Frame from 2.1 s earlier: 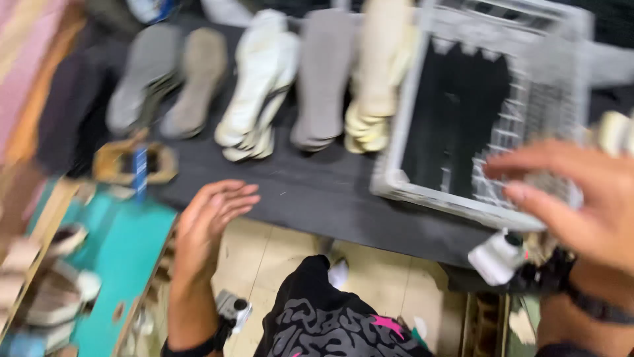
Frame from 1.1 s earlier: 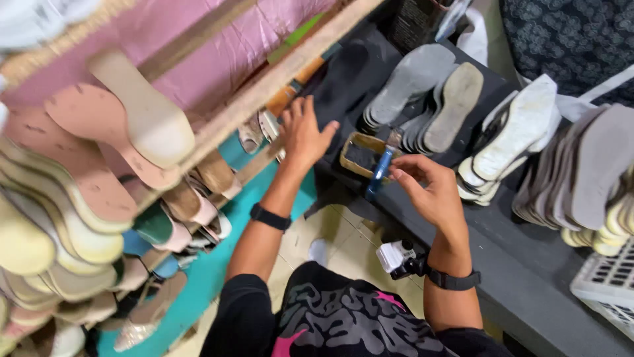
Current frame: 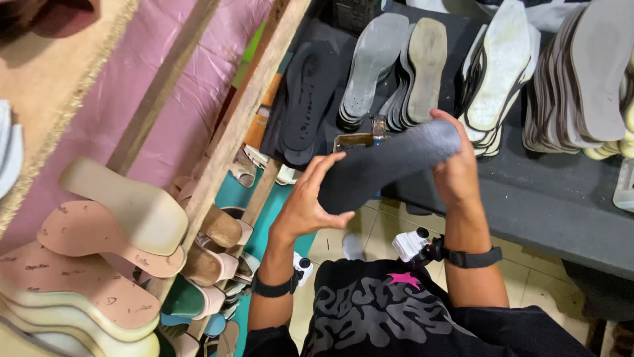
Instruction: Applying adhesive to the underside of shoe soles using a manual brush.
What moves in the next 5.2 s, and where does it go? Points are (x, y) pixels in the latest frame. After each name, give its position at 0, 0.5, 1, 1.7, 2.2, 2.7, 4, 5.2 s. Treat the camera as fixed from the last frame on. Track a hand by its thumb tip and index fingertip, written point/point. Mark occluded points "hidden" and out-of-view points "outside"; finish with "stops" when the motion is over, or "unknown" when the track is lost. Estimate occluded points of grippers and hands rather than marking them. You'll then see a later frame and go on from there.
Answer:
black pointed shoe sole: (388, 165) (428, 181) (374, 184) (328, 170) (324, 160) (328, 166) (356, 169) (354, 174)
blue-handled glue brush: (378, 131) (378, 131) (378, 131) (378, 162) (419, 170) (395, 171) (426, 156) (384, 153)
left hand: (350, 213)/(338, 150) (401, 234)/(376, 154) (383, 182)/(383, 151) (295, 149)/(347, 148) (296, 139)/(345, 147) (304, 146)/(350, 157) (333, 153)/(373, 156) (334, 153)/(374, 157)
right hand: (437, 140)/(435, 115) (500, 165)/(488, 152) (430, 225)/(437, 213) (393, 191)/(375, 175) (409, 172)/(416, 168) (388, 173)/(392, 167) (403, 154)/(411, 147) (374, 154)/(376, 147)

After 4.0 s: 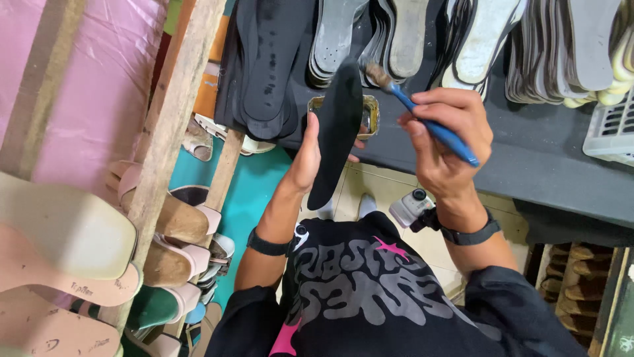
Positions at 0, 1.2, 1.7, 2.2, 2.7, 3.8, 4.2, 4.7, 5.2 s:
black pointed shoe sole: (338, 131) (338, 136) (333, 137) (326, 137) (333, 135) (331, 138) (344, 139) (339, 138) (333, 123)
blue-handled glue brush: (421, 114) (383, 113) (408, 114) (373, 160) (398, 137) (366, 167) (405, 177) (366, 178) (367, 164)
left hand: (313, 114)/(359, 115) (314, 114)/(360, 116) (293, 111)/(359, 110) (293, 105)/(349, 96) (296, 104)/(353, 101) (297, 104)/(354, 101) (311, 99)/(366, 95) (315, 103)/(359, 93) (302, 93)/(357, 83)
right hand: (409, 118)/(420, 108) (374, 118)/(381, 111) (394, 119)/(405, 112) (373, 176)/(368, 162) (390, 148)/(393, 139) (364, 177)/(363, 170) (393, 192)/(398, 187) (369, 191)/(360, 179) (366, 174)/(365, 167)

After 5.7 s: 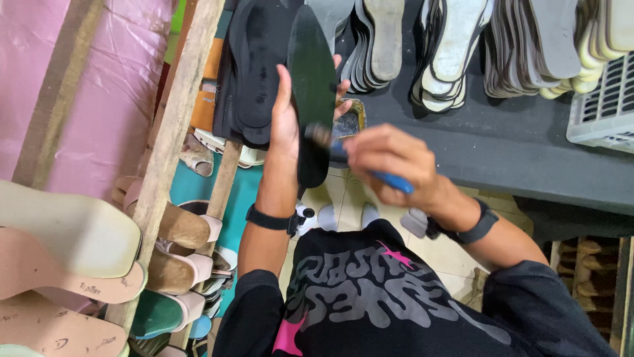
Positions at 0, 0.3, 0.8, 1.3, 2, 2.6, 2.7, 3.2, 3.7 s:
black pointed shoe sole: (312, 97) (317, 87) (317, 78) (332, 95) (328, 91) (321, 99) (316, 104) (275, 138) (299, 134)
blue-handled glue brush: (359, 159) (338, 167) (365, 188) (367, 140) (376, 173) (402, 162) (363, 167) (365, 121) (343, 130)
left hand: (274, 67)/(326, 52) (280, 41)/(335, 33) (279, 37)/(334, 29) (301, 59)/(359, 54) (296, 55)/(355, 47) (284, 64)/(343, 52) (277, 72)/(335, 58) (232, 120)/(281, 97) (262, 107)/(316, 92)
right hand: (360, 178)/(354, 172) (341, 182)/(332, 169) (369, 203)/(359, 196) (366, 155)/(363, 144) (374, 185)/(370, 175) (396, 165)/(399, 161) (366, 182)/(363, 174) (361, 132)/(354, 123) (363, 168)/(334, 146)

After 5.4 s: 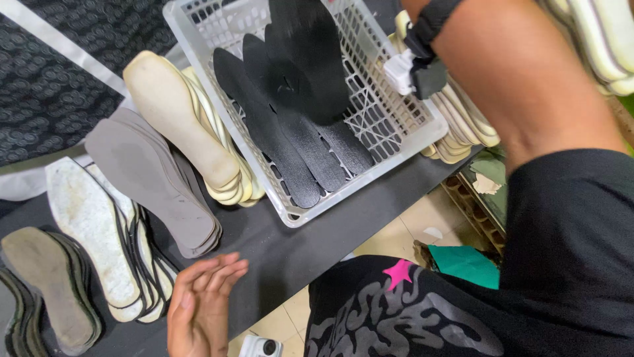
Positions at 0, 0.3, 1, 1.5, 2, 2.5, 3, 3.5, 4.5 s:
black pointed shoe sole: hidden (331, 94) (344, 96) (342, 114) stops
left hand: (189, 292)/(214, 263) (167, 294)/(191, 268) (170, 269)/(196, 249) (167, 320)/(194, 288) outside outside outside outside outside

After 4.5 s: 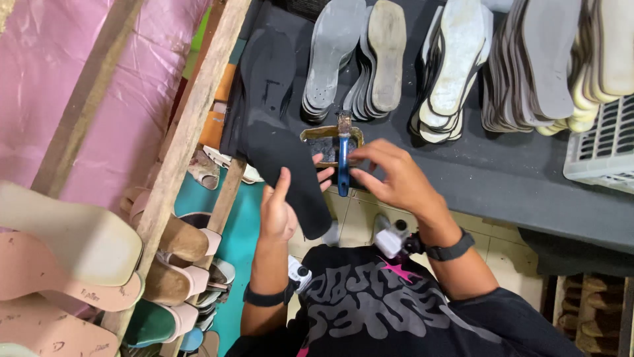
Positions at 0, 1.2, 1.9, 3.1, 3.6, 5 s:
black pointed shoe sole: (285, 174) (276, 186) (303, 175) (448, 198) (495, 210) (510, 169)
blue-handled glue brush: (344, 156) (351, 164) (384, 154) (520, 206) (522, 247) (527, 291)
left hand: (286, 169)/(303, 152) (245, 179)/(284, 157) (271, 158)/(320, 151) (421, 164)/(490, 177) (492, 179)/(539, 189) (528, 140)/(580, 152)
right hand: (355, 179)/(347, 160) (344, 173)/(342, 163) (380, 159)/(382, 150) (567, 230)/(593, 228) (588, 292)/(603, 280) (586, 332)/(593, 327)

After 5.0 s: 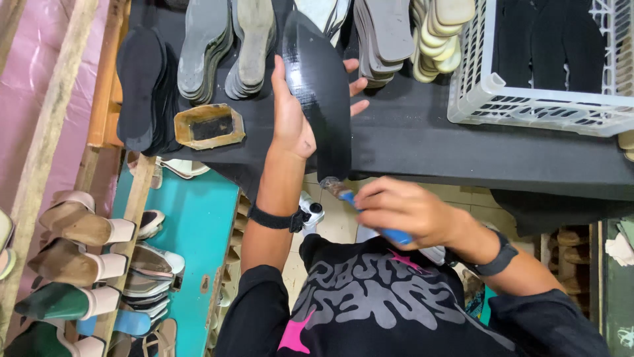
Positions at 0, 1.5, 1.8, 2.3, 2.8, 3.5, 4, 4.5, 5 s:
black pointed shoe sole: (321, 94) (345, 140) (336, 139) (345, 142) (349, 147) (344, 142) (351, 131) (341, 113) (345, 87)
blue-handled glue brush: (365, 209) (407, 119) (393, 165) (403, 140) (422, 142) (396, 149) (420, 154) (408, 194) (398, 206)
left hand: (276, 57)/(340, 54) (320, 105)/(367, 112) (308, 99)/(355, 96) (316, 104)/(358, 111) (321, 103)/(370, 112) (317, 98)/(362, 102) (321, 85)/(376, 91) (305, 68)/(361, 67) (305, 43)/(361, 36)
right hand: (372, 226)/(361, 217) (405, 150)/(405, 134) (401, 189)/(392, 175) (400, 161)/(398, 147) (416, 163)/(417, 153) (398, 170)/(393, 156) (414, 169)/(418, 162) (404, 208)/(407, 201) (400, 224)/(398, 214)

